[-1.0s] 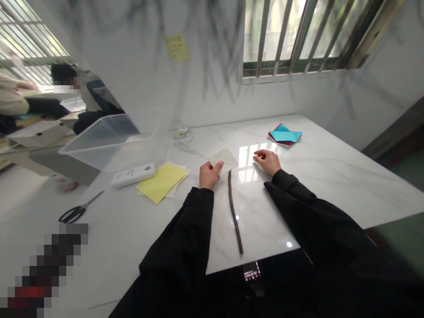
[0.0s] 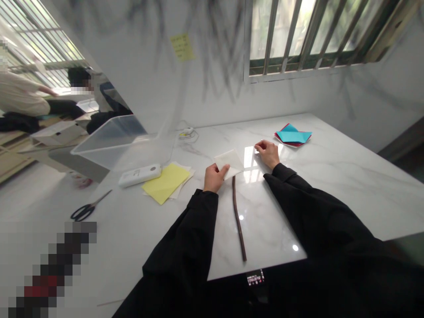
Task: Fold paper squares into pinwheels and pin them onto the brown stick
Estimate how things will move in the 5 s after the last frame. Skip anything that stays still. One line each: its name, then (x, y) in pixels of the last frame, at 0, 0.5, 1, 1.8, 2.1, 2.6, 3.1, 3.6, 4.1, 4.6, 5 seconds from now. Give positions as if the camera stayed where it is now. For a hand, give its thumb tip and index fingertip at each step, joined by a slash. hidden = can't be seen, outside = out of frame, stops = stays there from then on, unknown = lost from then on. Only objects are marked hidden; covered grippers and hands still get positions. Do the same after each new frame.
right hand: (256, 146)/(255, 147) (251, 153)/(252, 152) (236, 166)/(236, 166) (236, 167)/(237, 168) (236, 166)/(237, 166) (236, 165)/(237, 164) (236, 165)/(237, 163) (236, 165)/(238, 156) (236, 165)/(237, 158) (237, 165)/(236, 160) (236, 165)/(237, 161)

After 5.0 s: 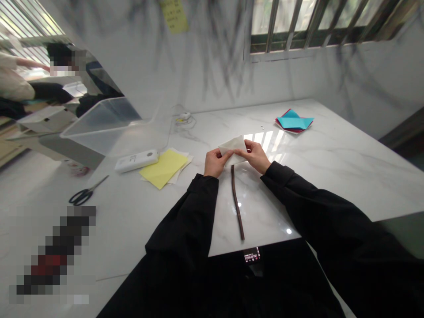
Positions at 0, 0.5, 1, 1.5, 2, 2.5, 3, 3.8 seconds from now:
white paper square: (233, 148) (233, 148) (233, 149) (256, 140) (250, 154) (249, 156) (247, 152) (255, 145)
brown stick: (236, 203) (236, 203) (236, 203) (234, 198) (222, 183) (223, 186) (222, 190) (223, 187)
left hand: (235, 150)/(233, 149) (236, 151)/(233, 150) (234, 149)/(233, 149) (234, 161)/(233, 149) (240, 158)/(237, 153) (243, 159)/(242, 156) (244, 161)/(243, 158) (243, 164)/(244, 157)
right hand: (234, 151)/(235, 147) (233, 151)/(235, 147) (234, 152)/(233, 148) (258, 141)/(257, 139) (251, 153)/(250, 153) (249, 153)/(249, 152) (250, 155)/(247, 150) (257, 148)/(254, 139)

